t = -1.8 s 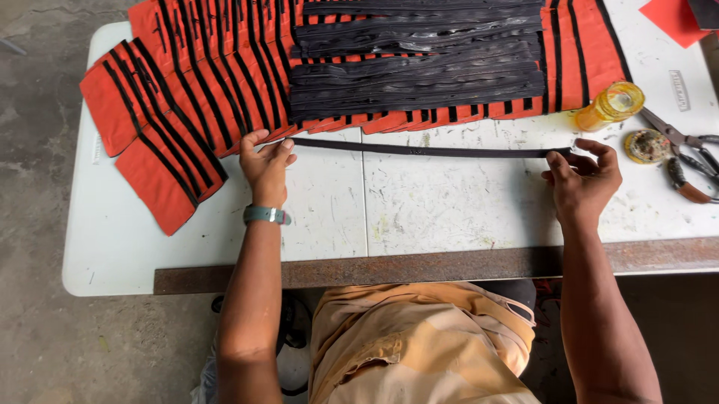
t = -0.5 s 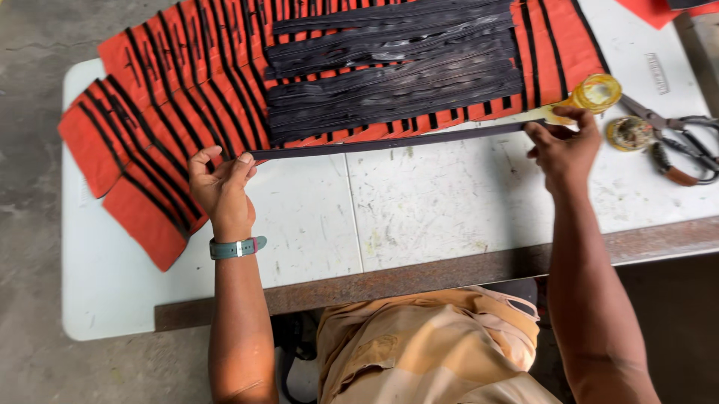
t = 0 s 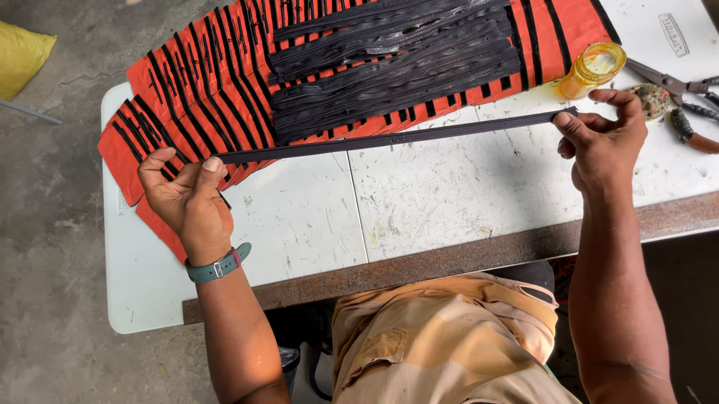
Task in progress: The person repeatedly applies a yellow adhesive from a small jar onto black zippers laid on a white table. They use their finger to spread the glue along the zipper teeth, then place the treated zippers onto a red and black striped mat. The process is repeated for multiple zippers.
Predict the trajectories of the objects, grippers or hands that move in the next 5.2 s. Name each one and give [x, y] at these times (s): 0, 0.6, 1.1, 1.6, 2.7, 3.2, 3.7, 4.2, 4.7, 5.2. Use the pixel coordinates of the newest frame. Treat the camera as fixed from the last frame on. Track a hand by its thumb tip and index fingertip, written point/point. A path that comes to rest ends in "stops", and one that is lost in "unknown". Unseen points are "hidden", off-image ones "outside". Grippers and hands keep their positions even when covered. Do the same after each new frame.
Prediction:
black zipper strip: [393, 138] [425, 155] [590, 198] [625, 210] [635, 204] [625, 206] [608, 200] [599, 211] [647, 201] outside
left hand: [212, 161]/[170, 150] [238, 183]/[215, 173] [582, 216]/[567, 223] [539, 224]/[553, 221] [537, 213]/[535, 211] [551, 207]/[549, 210] [529, 192]/[524, 194] [531, 206]/[523, 208] [507, 180]/[502, 185] outside
right hand: [561, 114]/[597, 98] [584, 122]/[617, 101] [697, 166]/outside outside outside [615, 255]/[687, 156] [579, 238]/[607, 137] [586, 234]/[583, 143] [709, 230]/[717, 159] outside

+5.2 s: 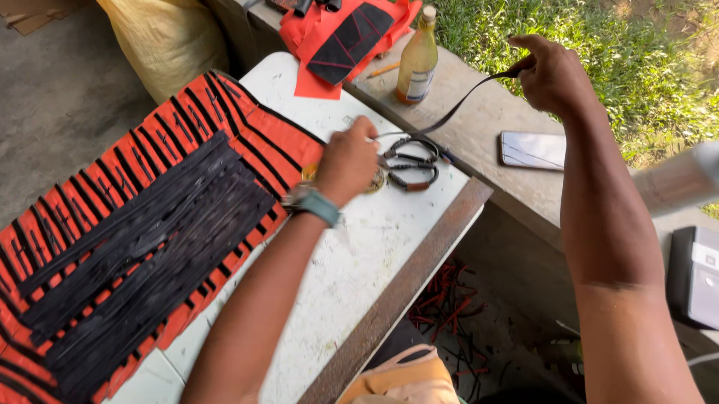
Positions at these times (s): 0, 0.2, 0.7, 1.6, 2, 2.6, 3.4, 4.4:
black zipper strip: [449, 114] [455, 113] [383, 170] stops
small yellow glue jar: [311, 175] [311, 175] [311, 175] [326, 176] [341, 202] outside outside outside
crusty round jar lid: [379, 177] hidden hidden [366, 155] [328, 200] outside outside outside
left hand: [376, 146]/[371, 138] [402, 147]/[394, 139] outside [346, 204]/[290, 170] [345, 232]/[311, 192] outside/[338, 394] outside outside
right hand: [530, 76]/[513, 41] [529, 64]/[515, 18] [370, 189]/[327, 163] [375, 163]/[376, 110] [341, 220]/[330, 147] outside outside outside

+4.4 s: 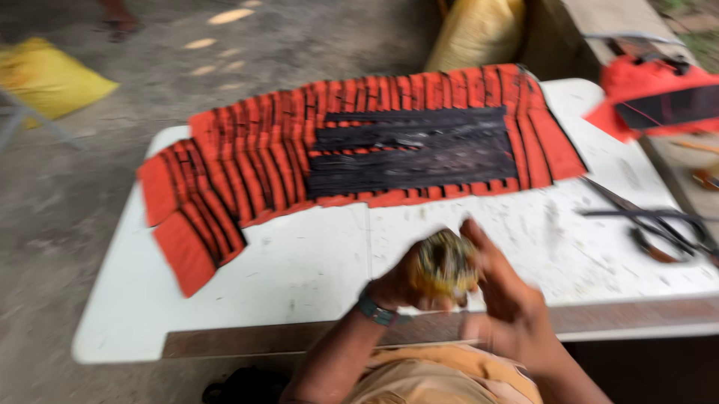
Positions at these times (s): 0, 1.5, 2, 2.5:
small yellow glue jar: [438, 273] [635, 202] [653, 173] [651, 166]
crusty round jar lid: [446, 257] [660, 193] [666, 165] [665, 157]
left hand: [441, 311]/[468, 254] [527, 297]/[508, 219] [477, 269]/[463, 237] [463, 183]/[459, 172]
right hand: [470, 321]/[468, 252] [603, 221]/[666, 175] [624, 187]/[704, 147] [471, 254]/[454, 222]

